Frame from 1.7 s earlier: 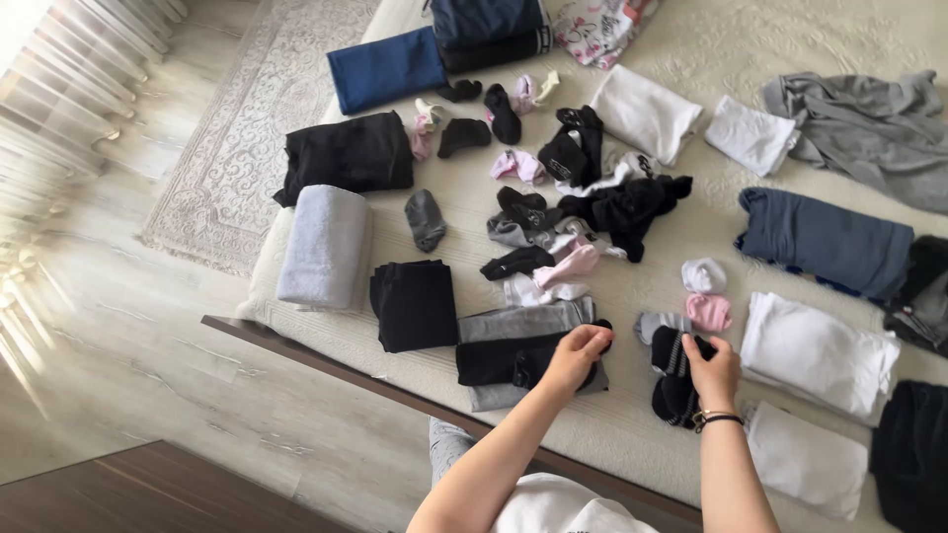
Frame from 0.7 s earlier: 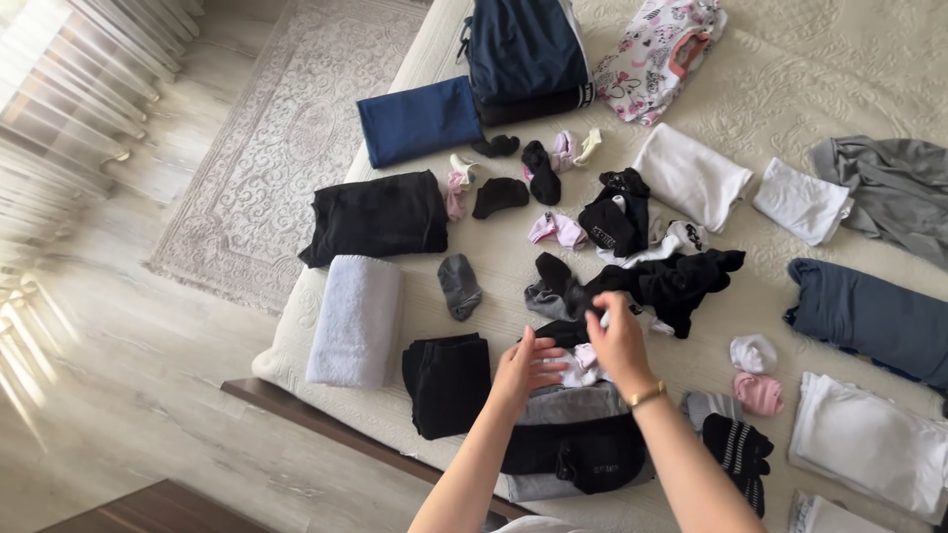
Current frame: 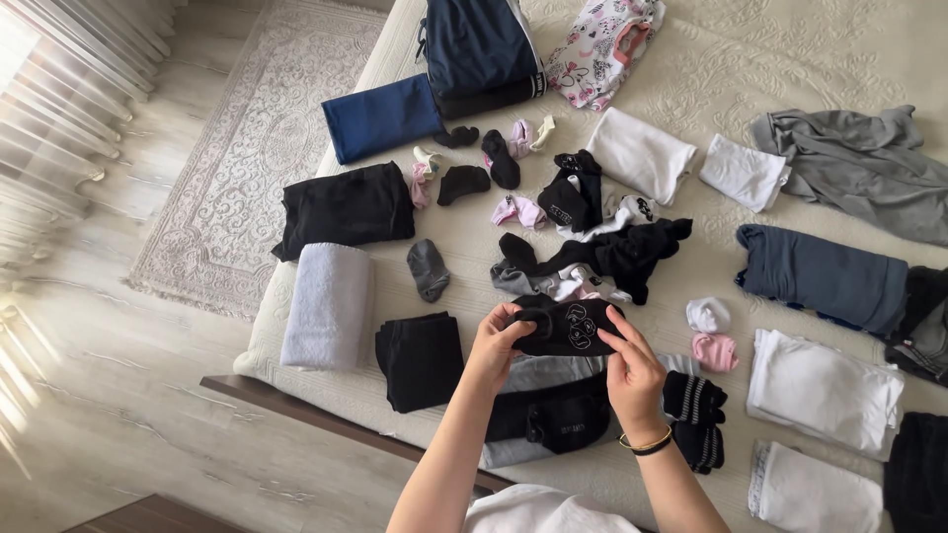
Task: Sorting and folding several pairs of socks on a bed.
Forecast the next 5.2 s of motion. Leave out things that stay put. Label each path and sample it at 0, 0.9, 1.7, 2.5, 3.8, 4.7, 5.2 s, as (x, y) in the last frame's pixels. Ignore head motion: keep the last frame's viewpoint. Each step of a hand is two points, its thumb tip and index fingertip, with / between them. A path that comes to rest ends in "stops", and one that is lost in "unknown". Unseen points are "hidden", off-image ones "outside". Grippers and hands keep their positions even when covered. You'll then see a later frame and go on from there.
black sock with white print: (567, 326) (535, 300) (527, 223) (548, 331) (592, 359) (565, 339) (601, 357)
black sock with white print: hidden hidden (594, 174) (595, 313) (600, 350) (568, 336) (601, 357)
left hand: (531, 324)/(522, 316) (525, 316)/(512, 274) (533, 252)/(532, 239) (548, 311)/(544, 320) (573, 390)/(581, 309) (561, 346)/(550, 335) (582, 374)/(577, 348)
right hand: (620, 347)/(602, 332) (595, 212)/(599, 209) (592, 183)/(608, 166) (628, 290)/(628, 290) (591, 304)/(607, 295) (620, 324)/(637, 304) (605, 355)/(607, 333)

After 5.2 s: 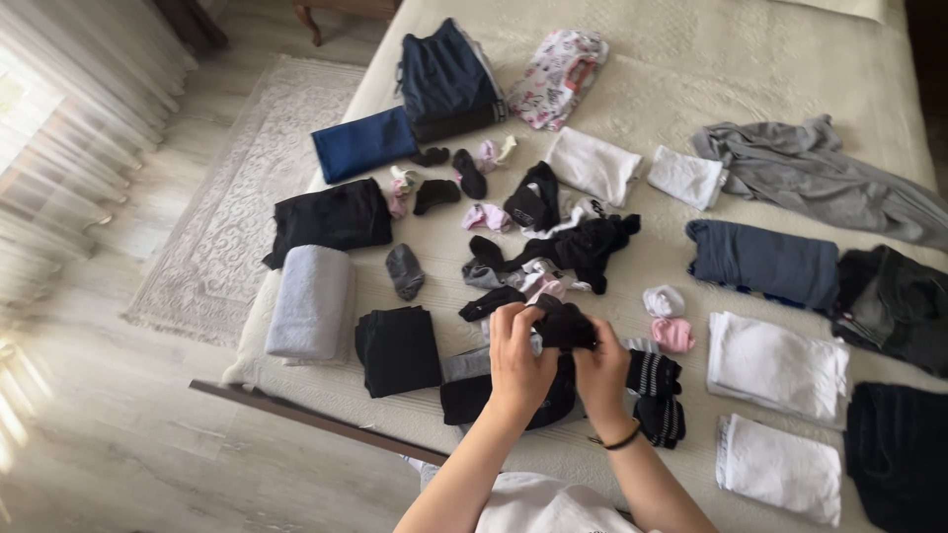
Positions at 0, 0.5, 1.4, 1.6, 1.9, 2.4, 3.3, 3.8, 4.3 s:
black sock with white print: (563, 324) (575, 364) (658, 297) (658, 304) (669, 302) stops
black sock with white print: (563, 324) (575, 364) (658, 297) (658, 304) (669, 302) stops
white sock with black print: (581, 213) (581, 213) (581, 213) (581, 213) (581, 213) (593, 224) (557, 304) (555, 391) (546, 376)
left hand: (545, 340)/(536, 310) (571, 327)/(570, 343) (596, 315)/(600, 318) (589, 303)/(598, 308) (598, 305)/(606, 309) (553, 299)/(560, 301) (485, 291)/(539, 301) (545, 387)/(549, 379) (564, 406)/(558, 398)
right hand: (575, 338)/(575, 316) (588, 366)/(584, 350) (663, 296)/(673, 291) (662, 299)/(670, 292) (661, 290)/(679, 275) (606, 231)/(602, 225) (604, 300)/(582, 312) (574, 376)/(567, 380) (551, 386)/(564, 387)

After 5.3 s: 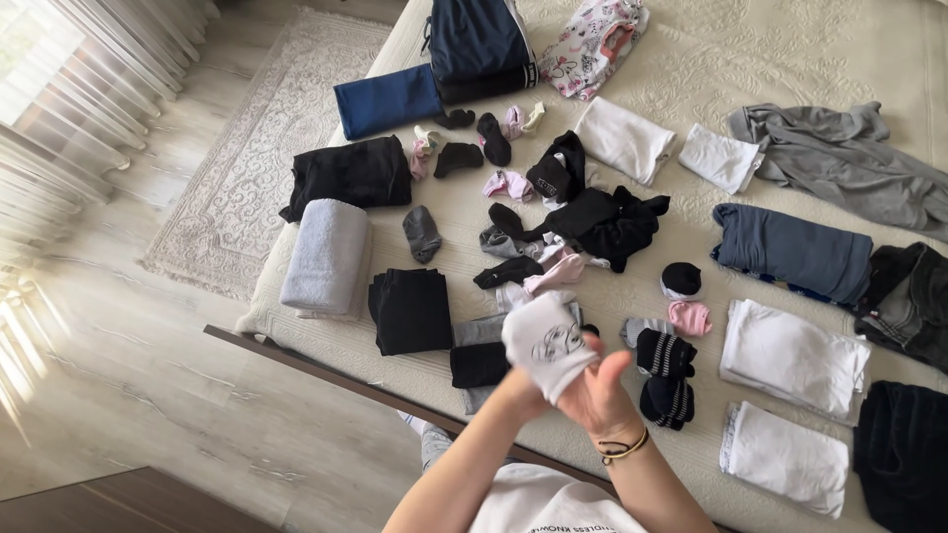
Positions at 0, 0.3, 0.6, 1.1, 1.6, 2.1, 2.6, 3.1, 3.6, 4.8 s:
white sock with black print: (547, 342) (551, 336) (516, 321) (542, 346) (527, 331) (517, 336) (517, 336) (517, 336) (517, 336) (521, 342)
white sock with black print: hidden hidden hidden (593, 256) (598, 266) (561, 265) (583, 333) (571, 392) (559, 374) (525, 329)
left hand: (577, 344)/(588, 342) (529, 307)/(540, 315) (498, 290)/(513, 292) (534, 361)/(531, 347) (526, 330)/(522, 325) (585, 320)/(584, 304) (583, 348)/(576, 345) (568, 358)/(565, 361) (580, 380)/(594, 368) (508, 350)/(504, 351)
right hand: (633, 350)/(546, 332) (583, 330)/(538, 322) (564, 368)/(553, 362) (560, 326)/(562, 324) (603, 282)/(604, 255) (576, 324)/(582, 307) (582, 346)/(591, 340) (593, 392)/(581, 384) (643, 373)/(557, 360) (550, 321)/(553, 322)

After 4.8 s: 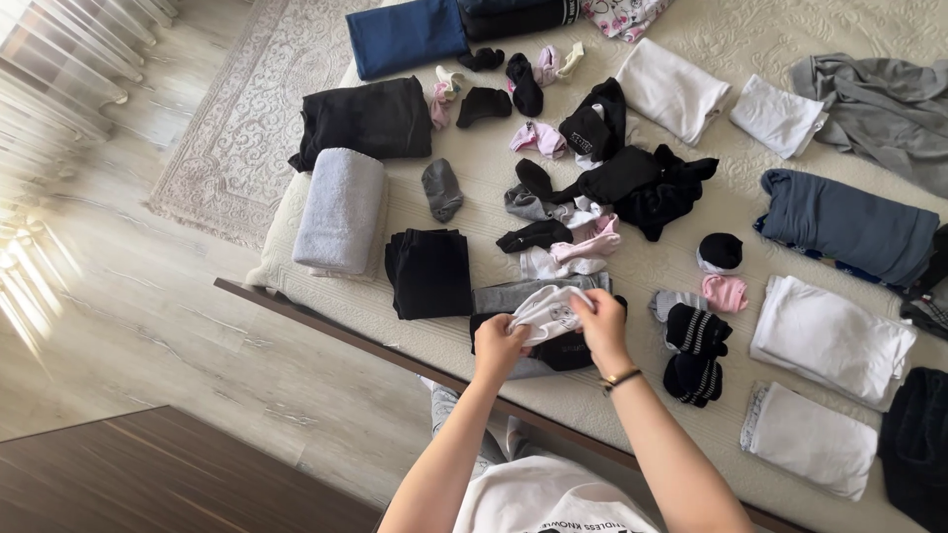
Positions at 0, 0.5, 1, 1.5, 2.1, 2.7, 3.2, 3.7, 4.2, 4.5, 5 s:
white sock with black print: (542, 320) (551, 314) (582, 311) (599, 348) (648, 313) (717, 231) stops
white sock with black print: (550, 309) (551, 312) (583, 310) (601, 349) (651, 312) (717, 230) stops
small white sock: (581, 216) (581, 216) (581, 216) (581, 216) (581, 216) (581, 216) (592, 234) (591, 259) (574, 319) (572, 334) (554, 328)
left hand: (527, 326)/(523, 327) (532, 321)/(520, 321) (570, 320)/(566, 301) (600, 316)/(589, 328) (632, 304)/(629, 308) (659, 284)/(667, 293) (561, 269)/(567, 275) (590, 273)/(589, 263) (569, 307)/(574, 307) (560, 330)/(557, 316) (528, 326)/(531, 311)
right hand: (572, 297)/(575, 297) (569, 299)/(580, 290) (582, 321)/(579, 305) (618, 337)/(603, 324) (647, 310)/(637, 304) (720, 231)/(741, 227) (596, 246)/(609, 248) (597, 271)/(592, 268) (630, 312)/(623, 296) (596, 317)/(589, 318) (571, 307)/(582, 314)

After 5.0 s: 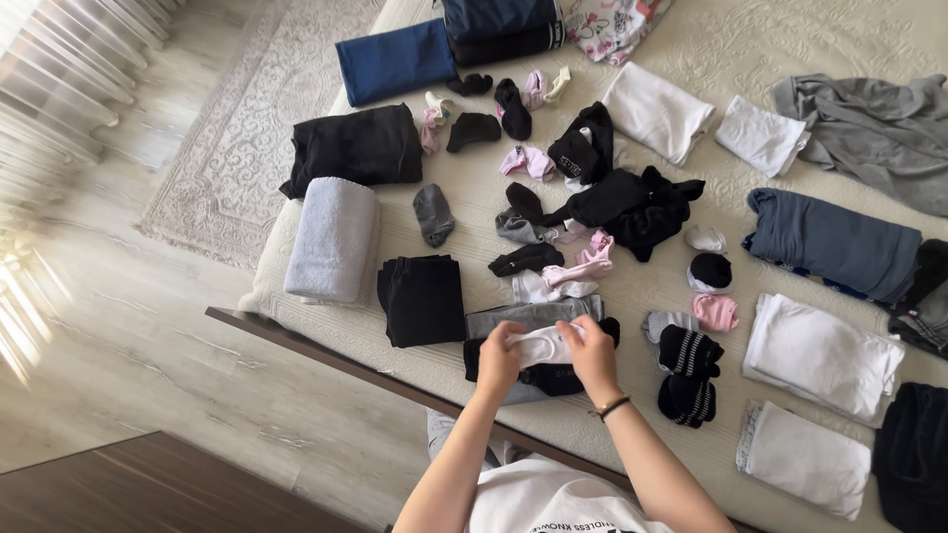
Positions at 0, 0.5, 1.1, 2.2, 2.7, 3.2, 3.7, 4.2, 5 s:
small white sock: (544, 346) (536, 336) hidden (533, 347) (540, 345) (585, 334) (613, 358) (635, 344) (711, 328)
small white sock: (572, 231) (576, 231) (582, 323) (533, 342) (541, 345) (584, 333) (611, 358) (633, 344) (711, 328)
left hand: (518, 343)/(521, 328) (525, 341)/(510, 330) (543, 283)/(591, 317) (512, 344)/(499, 339) (544, 345)/(534, 340) (566, 328)/(565, 329) (594, 326)/(598, 330) (620, 339)/(611, 338) (603, 340)/(607, 344)
right hand: (561, 324)/(571, 330) (568, 257)/(569, 246) (614, 315)/(611, 320) (550, 331)/(563, 337) (553, 351)/(555, 333) (587, 341)/(589, 337) (608, 364)/(606, 347) (624, 357)/(628, 338) (724, 315)/(748, 308)

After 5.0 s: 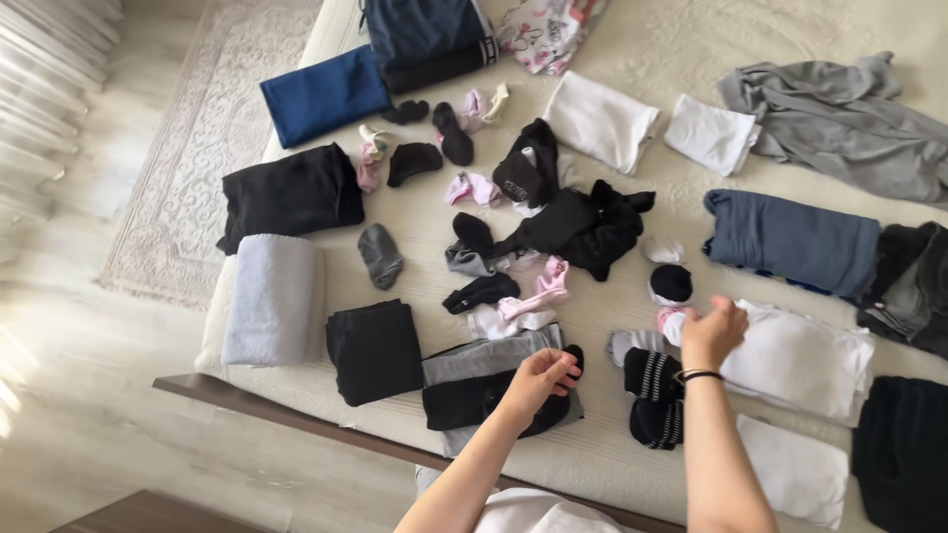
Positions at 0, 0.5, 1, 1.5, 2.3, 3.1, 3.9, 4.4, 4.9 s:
pink sock: (552, 275) (540, 268) (503, 341) (506, 379) (526, 372) (508, 375) (488, 371) (504, 408) hidden
pink sock: (367, 167) (367, 167) (367, 167) (367, 167) (367, 167) (367, 167) (367, 167) (367, 167) (387, 219)
left hand: (568, 359)/(573, 362) (497, 335)/(501, 337) (504, 328)/(512, 307) (498, 372)/(491, 366) (517, 393)/(512, 383) (479, 358)/(505, 357) (450, 381)/(430, 377) (417, 259)/(412, 242) (385, 261)/(411, 260)
right hand: (693, 308)/(714, 300) (554, 266)/(554, 266) (521, 305)/(527, 291) (523, 350)/(533, 348) (549, 332)/(548, 329) (541, 334)/(541, 337) (530, 338)/(544, 338) (412, 231)/(416, 227) (410, 236)/(413, 233)

